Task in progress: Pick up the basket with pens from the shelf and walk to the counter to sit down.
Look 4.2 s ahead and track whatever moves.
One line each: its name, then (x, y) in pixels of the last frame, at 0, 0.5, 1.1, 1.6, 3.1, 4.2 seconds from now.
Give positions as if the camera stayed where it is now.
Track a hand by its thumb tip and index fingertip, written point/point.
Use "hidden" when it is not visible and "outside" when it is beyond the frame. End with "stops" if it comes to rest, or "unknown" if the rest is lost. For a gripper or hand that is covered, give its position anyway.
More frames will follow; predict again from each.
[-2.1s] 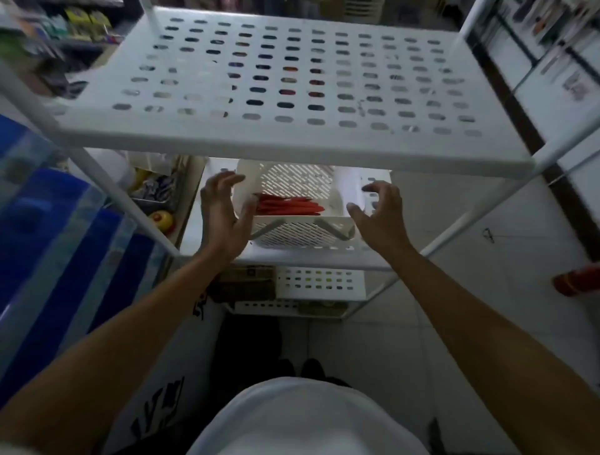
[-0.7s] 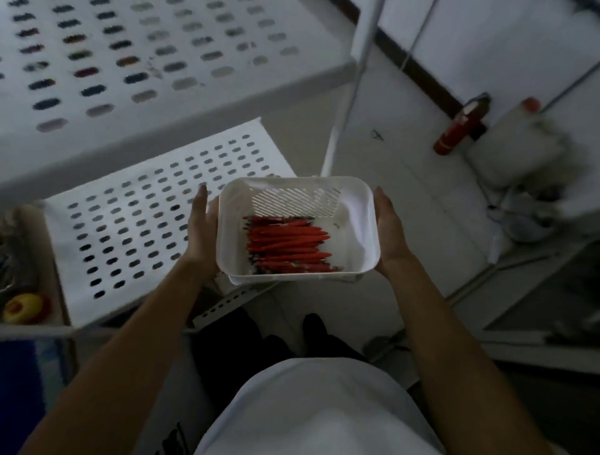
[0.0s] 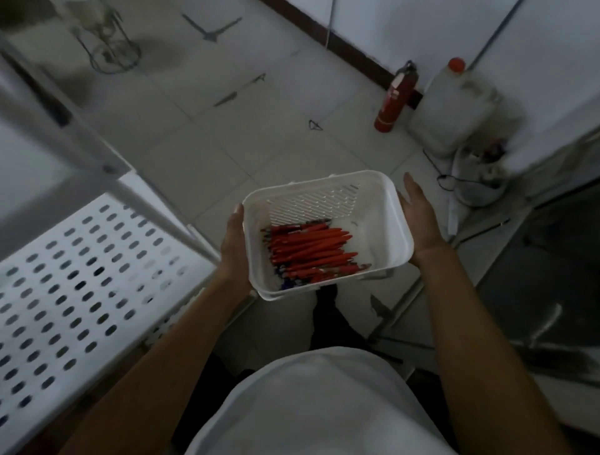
white plastic basket: (326, 235) (342, 98) (260, 23) outside outside outside
left hand: (245, 208)/(282, 218) (267, 78)/(306, 73) (188, 1)/outside outside outside outside
right hand: (405, 177)/(371, 186) (393, 48)/(363, 65) outside/(277, 5) outside outside outside

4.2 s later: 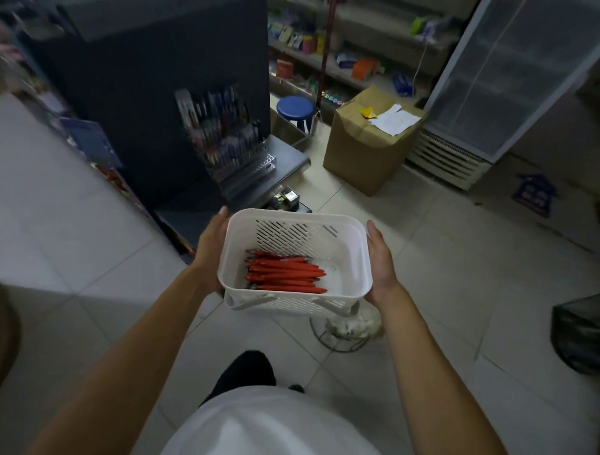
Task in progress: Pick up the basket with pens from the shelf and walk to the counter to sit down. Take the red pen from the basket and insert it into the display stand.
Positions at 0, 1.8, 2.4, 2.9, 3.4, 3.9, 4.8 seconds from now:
white plastic basket: (294, 259) (299, 193) (298, 240) (291, 256) (295, 267) (296, 263) (297, 261)
left hand: (229, 213)/(262, 222) (270, 193)/(285, 186) (274, 239)/(283, 238) (268, 253)/(270, 262) (273, 265)/(279, 271) (272, 268)/(274, 273) (285, 257)/(275, 263)
right hand: (367, 223)/(336, 229) (309, 160)/(301, 171) (306, 216)/(300, 219) (294, 233)/(292, 235) (296, 250)/(296, 240) (305, 270)/(299, 272) (291, 263)/(290, 258)

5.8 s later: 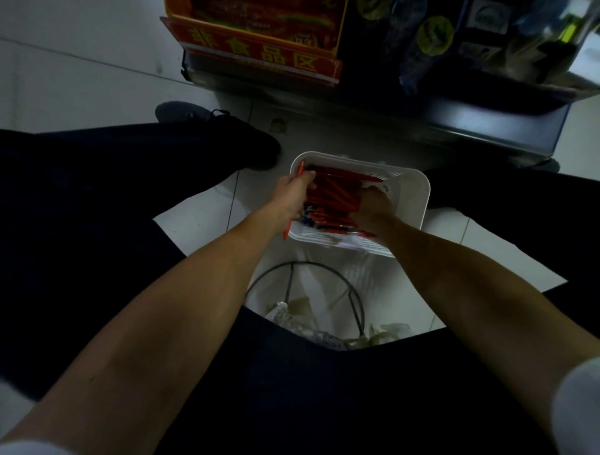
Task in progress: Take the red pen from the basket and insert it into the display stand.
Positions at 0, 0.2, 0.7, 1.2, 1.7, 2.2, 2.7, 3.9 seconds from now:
bunch of red pens: (294, 195) (296, 198) (313, 191) (306, 191) (308, 191) (299, 193) (310, 191) (306, 196)
left hand: (313, 172)/(314, 188) (316, 174)/(315, 190) (336, 176)/(335, 185) (320, 178)/(320, 175) (325, 176)/(324, 180) (318, 176)/(314, 185) (338, 173)/(327, 181) (329, 185)/(321, 186)
right hand: (351, 215)/(353, 203) (343, 215)/(348, 213) (343, 200)/(331, 205) (346, 202)/(333, 199) (342, 193)/(342, 198) (355, 214)/(345, 210) (334, 202)/(325, 197) (346, 226)/(345, 216)

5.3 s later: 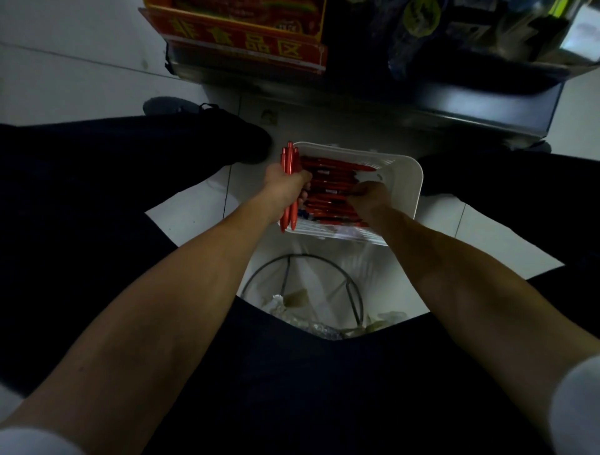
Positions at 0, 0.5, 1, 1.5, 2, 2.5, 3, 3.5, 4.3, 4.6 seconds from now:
bunch of red pens: (291, 187) (300, 186) (301, 184) (297, 173) (290, 180) (297, 182) (296, 171) (296, 179) (293, 183) (301, 183)
left hand: (307, 177)/(305, 176) (320, 176)/(314, 171) (337, 161)/(318, 169) (316, 156)/(313, 162) (307, 167)/(306, 171) (315, 170)/(310, 173) (321, 157)/(313, 164) (317, 168)/(310, 166) (313, 168)/(303, 170) (330, 167)/(314, 169)
right hand: (348, 199)/(350, 195) (339, 206)/(346, 196) (362, 176)/(359, 172) (343, 181)/(341, 181) (351, 204)/(362, 200) (362, 180)/(365, 179) (340, 203)/(332, 199) (356, 196)/(364, 187) (345, 182)/(348, 181) (368, 173)/(373, 172)

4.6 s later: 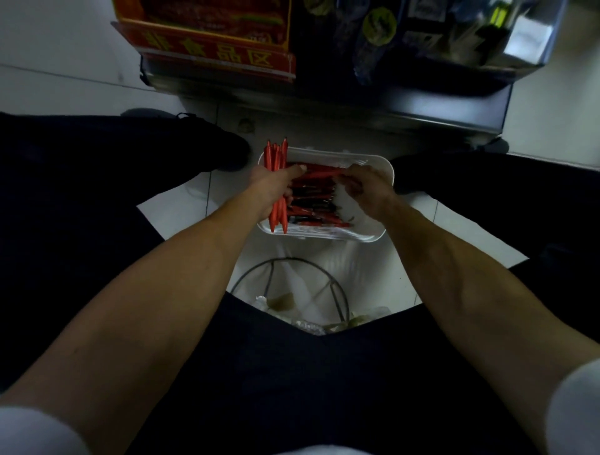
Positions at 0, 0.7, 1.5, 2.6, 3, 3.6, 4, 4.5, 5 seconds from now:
bunch of red pens: (277, 185) (277, 176) (269, 183) (278, 172) (275, 166) (291, 125) (312, 91) outside outside
left hand: (304, 168)/(290, 171) (294, 165)/(288, 168) (285, 173)/(285, 173) (302, 159)/(291, 162) (292, 152)/(282, 157) (327, 104)/(303, 117) (347, 75)/(332, 77) outside outside
right hand: (342, 173)/(347, 172) (315, 179)/(310, 177) (339, 171)/(342, 168) (312, 193)/(299, 187) (340, 163)/(339, 166) (333, 101)/(326, 105) (346, 58)/(339, 73) outside outside

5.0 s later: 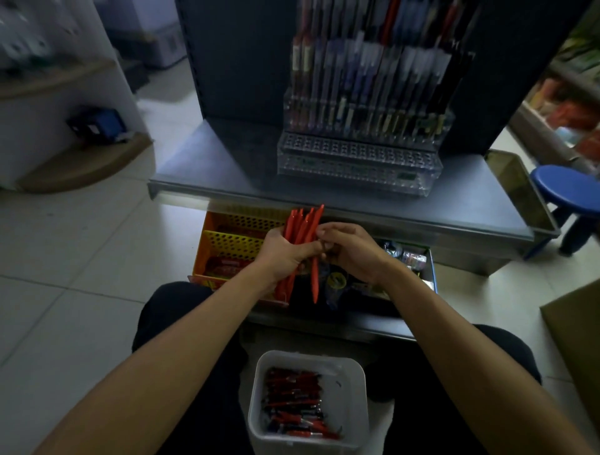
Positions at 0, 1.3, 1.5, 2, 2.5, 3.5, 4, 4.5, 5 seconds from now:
bunch of red pens: (300, 253) (274, 201) stops
red pen: hidden (302, 89) (297, 88) (294, 94) (289, 113) (286, 109) stops
red pen: hidden hidden hidden hidden hidden (278, 148) (304, 90) (290, 112) (288, 113)
left hand: (329, 246)/(319, 237) (305, 188)/(287, 191) (302, 186)/(285, 190) (304, 184)/(288, 185) (304, 183)/(292, 184) (302, 180)/(296, 181) (301, 180)/(281, 188) (303, 181)/(283, 188) (302, 181)/(293, 184)
right hand: (318, 233)/(310, 234) (312, 79)/(317, 70) (303, 80)/(306, 69) (298, 84)/(298, 73) (288, 107)/(291, 104) (277, 142)/(277, 142) (310, 81)/(312, 69) (291, 106)/(292, 102) (283, 121)/(290, 128)

